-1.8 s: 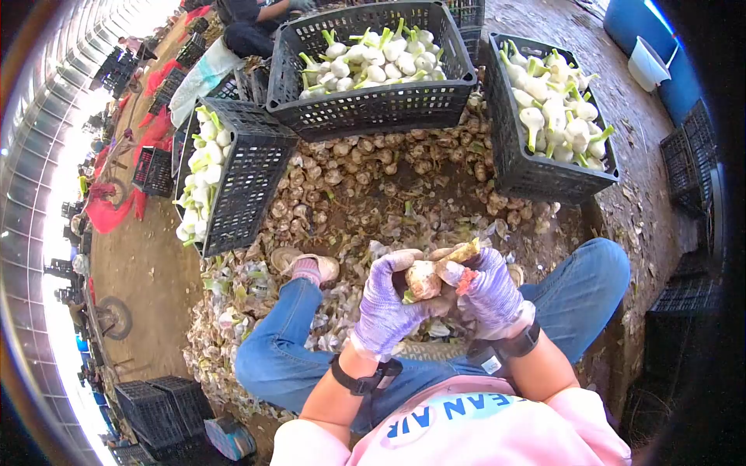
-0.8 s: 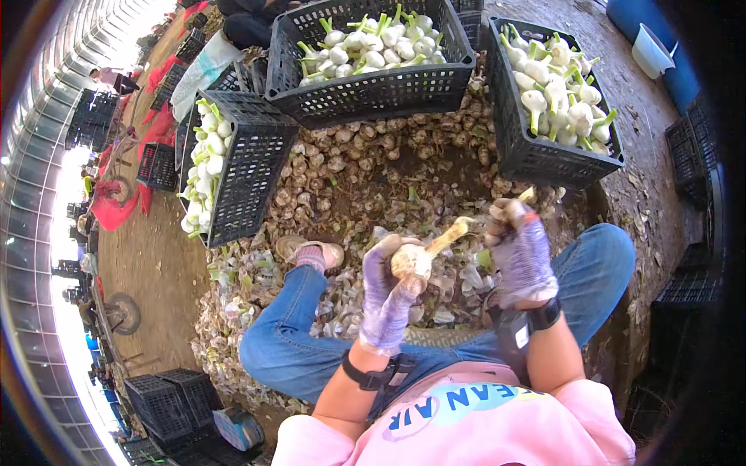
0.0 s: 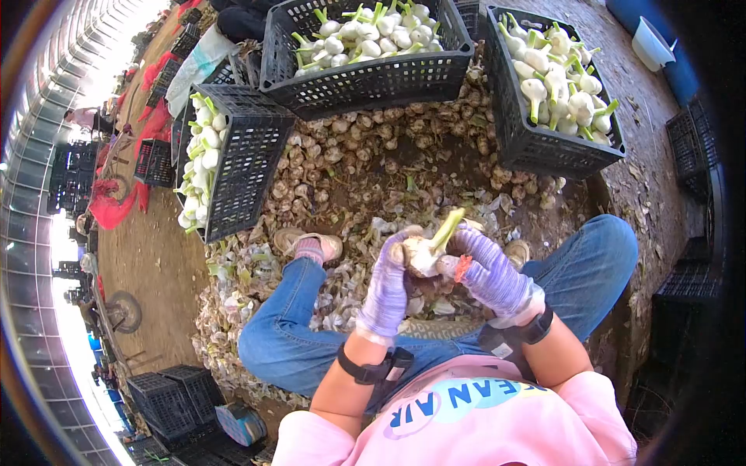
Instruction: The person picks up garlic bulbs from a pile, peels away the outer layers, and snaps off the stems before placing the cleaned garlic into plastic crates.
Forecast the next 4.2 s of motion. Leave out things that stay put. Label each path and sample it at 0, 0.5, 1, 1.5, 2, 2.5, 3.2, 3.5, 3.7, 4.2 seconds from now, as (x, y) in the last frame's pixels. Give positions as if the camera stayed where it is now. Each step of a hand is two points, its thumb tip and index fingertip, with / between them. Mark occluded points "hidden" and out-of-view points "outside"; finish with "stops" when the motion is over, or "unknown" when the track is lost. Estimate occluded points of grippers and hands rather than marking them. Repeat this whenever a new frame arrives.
garlic bulb with long stem: (422, 256) (415, 255) (421, 262) (413, 251) (401, 234) hidden hidden hidden hidden hidden
small garlic bulb with thin stem: hidden hidden hidden hidden hidden hidden (363, 175) (414, 202) (431, 237) (440, 272)
left hand: (401, 250)/(417, 231) (415, 264)/(409, 231) (409, 276)/(416, 234) (391, 246)/(403, 226) (383, 222)/(398, 219) (288, 136)/(282, 131) (364, 173)/(361, 167) (425, 221)/(407, 183) (443, 265)/(426, 216) (455, 303)/(433, 248)
right hand: (440, 264)/(431, 244) (456, 252)/(440, 246) (457, 248)/(444, 232) (516, 203)/(488, 190) (415, 237)/(416, 228) (425, 251)/(427, 244) (432, 222)/(429, 214) (441, 209)/(439, 189) (447, 235)/(443, 221) (463, 261)/(455, 254)

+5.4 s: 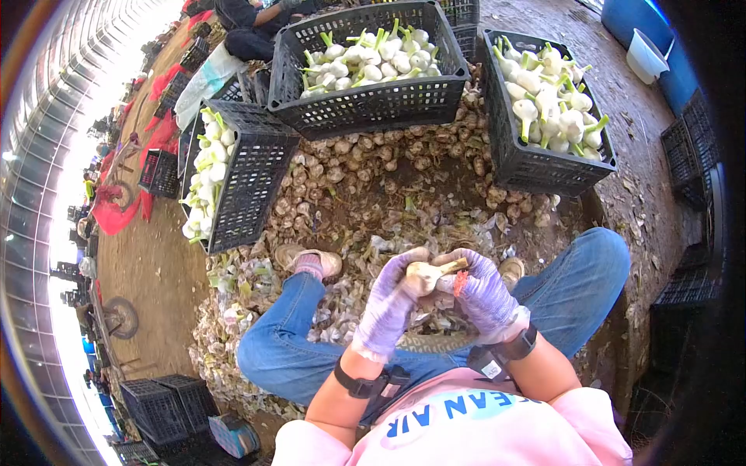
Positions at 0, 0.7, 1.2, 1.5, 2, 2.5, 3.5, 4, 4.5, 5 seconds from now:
small garlic bulb with thin stem: (422, 277) (426, 275) (421, 265) (392, 250) (379, 215) (385, 237) (405, 307) (408, 323) (403, 313) (414, 317)
pinkish garlic bulb with green stem: hidden hidden hidden hidden hidden hidden (425, 283) (416, 291) (406, 276) (419, 282)
left hand: (423, 282)/(423, 251) (398, 263)/(413, 251) (403, 269)/(407, 246) (381, 256)/(383, 238) (368, 204)/(373, 207) (393, 196)/(389, 177) (444, 302)/(418, 268) (402, 292)/(422, 272) (409, 289)/(406, 256) (411, 286)/(418, 255)
right hand: (437, 283)/(432, 269) (472, 267)/(435, 267) (487, 256)/(461, 248) (461, 254)/(458, 229) (420, 266)/(418, 263) (441, 233)/(442, 228) (463, 279)/(445, 260) (445, 298)/(438, 278) (492, 244)/(491, 220) (444, 275)/(437, 260)

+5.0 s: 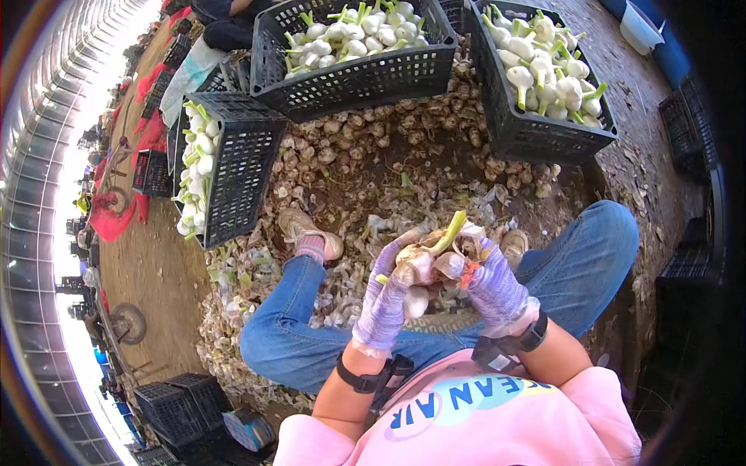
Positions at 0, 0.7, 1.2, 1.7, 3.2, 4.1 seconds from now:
small garlic bulb with thin stem: (415, 302) (409, 309) (405, 303) (395, 303) hidden (412, 309)
pinkish garlic bulb with green stem: (418, 263) (414, 271) (422, 272) (413, 261) (425, 286) (439, 269)
left hand: (410, 269)/(415, 233) (421, 274)/(420, 253) (408, 271)/(413, 236) (402, 280)/(407, 230) (415, 305)/(410, 279) (416, 274)/(418, 247)
right hand: (444, 254)/(437, 239) (437, 279)/(431, 259) (469, 250)/(439, 246) (483, 240)/(448, 244) (445, 293)/(435, 279) (510, 263)/(525, 220)

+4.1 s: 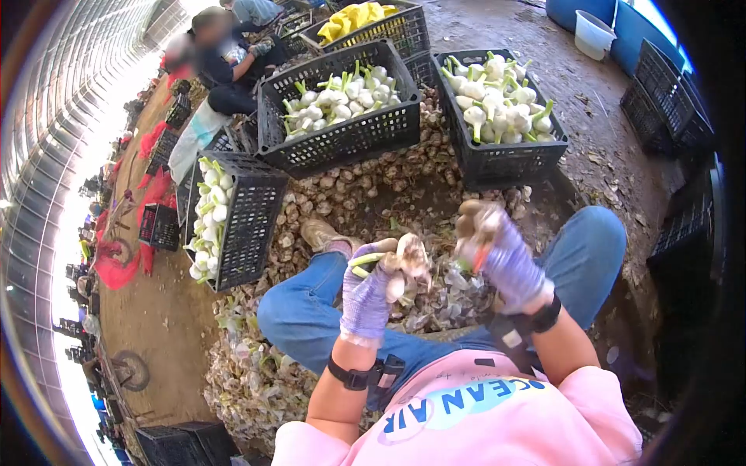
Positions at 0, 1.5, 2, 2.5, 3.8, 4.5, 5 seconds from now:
large garlic bulb with thick stem: hidden hidden hidden (474, 198) (475, 237) (465, 236) (474, 232)
left hand: (391, 256)/(393, 243) (434, 167)/(429, 164) (465, 197)/(463, 198) (480, 200)/(468, 193) (484, 259)/(467, 222) (474, 224)/(465, 222) (470, 228)/(466, 217)
right hand: (462, 243)/(467, 211) (462, 247)/(466, 241) (474, 236)/(475, 237) (491, 218)/(489, 213) (491, 233)/(483, 228) (484, 248)/(483, 238) (526, 214)/(514, 216)

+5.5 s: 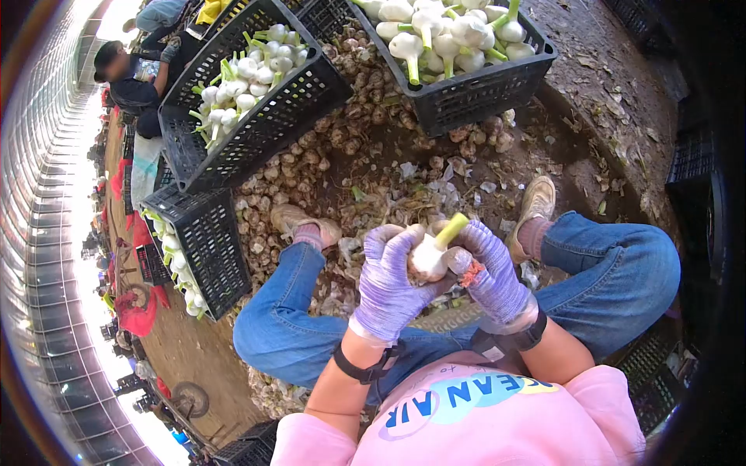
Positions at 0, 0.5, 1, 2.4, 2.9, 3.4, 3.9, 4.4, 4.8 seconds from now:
large garlic bulb with thick stem: (429, 260) (423, 263) (419, 254) (422, 265) (410, 273) (418, 275) (418, 295) (390, 253) (407, 121)
left hand: (449, 281)/(419, 230) (443, 298)/(415, 232) (389, 246)/(409, 224) (394, 248)/(416, 232) (389, 233)/(415, 244) (405, 262)/(404, 218) (407, 267)/(421, 223) (380, 248)/(375, 198) (367, 108)/(386, 112)
right hand: (449, 257)/(441, 237) (454, 264)/(445, 252) (475, 243)/(451, 235) (509, 202)/(478, 202) (442, 277)/(434, 252) (456, 257)/(446, 244) (454, 288)/(441, 259) (445, 289)/(439, 277) (459, 232)/(450, 220)

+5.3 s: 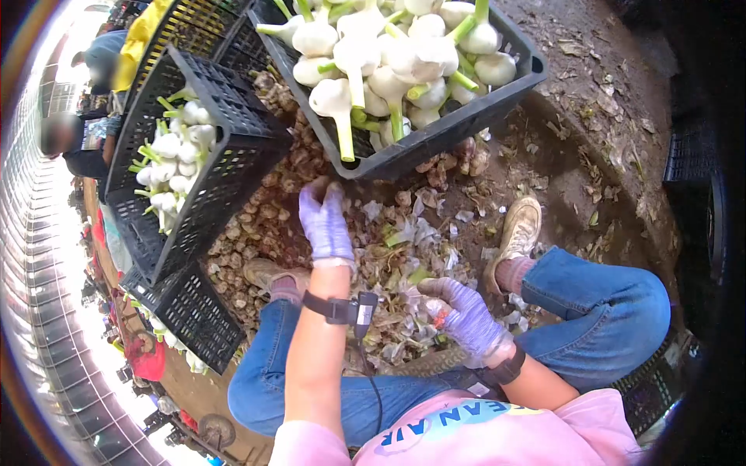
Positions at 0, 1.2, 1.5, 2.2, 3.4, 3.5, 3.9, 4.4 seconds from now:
small garlic bulb with green stem: hidden (384, 383) (384, 388) (388, 380) (362, 378) (373, 376) (389, 373) (363, 376)
left hand: (336, 183)/(327, 177) (394, 408)/(379, 361) (394, 416)/(382, 365) (372, 388)/(396, 354) (362, 409)/(354, 345) (379, 413)/(358, 350) (400, 379)/(375, 373) (365, 404)/(361, 348)
right hand: (428, 307)/(421, 289) (399, 378)/(396, 365) (398, 380)/(394, 360) (408, 385)/(403, 363) (413, 378)/(404, 349) (405, 381)/(400, 348) (411, 378)/(406, 348) (410, 373)/(405, 345)

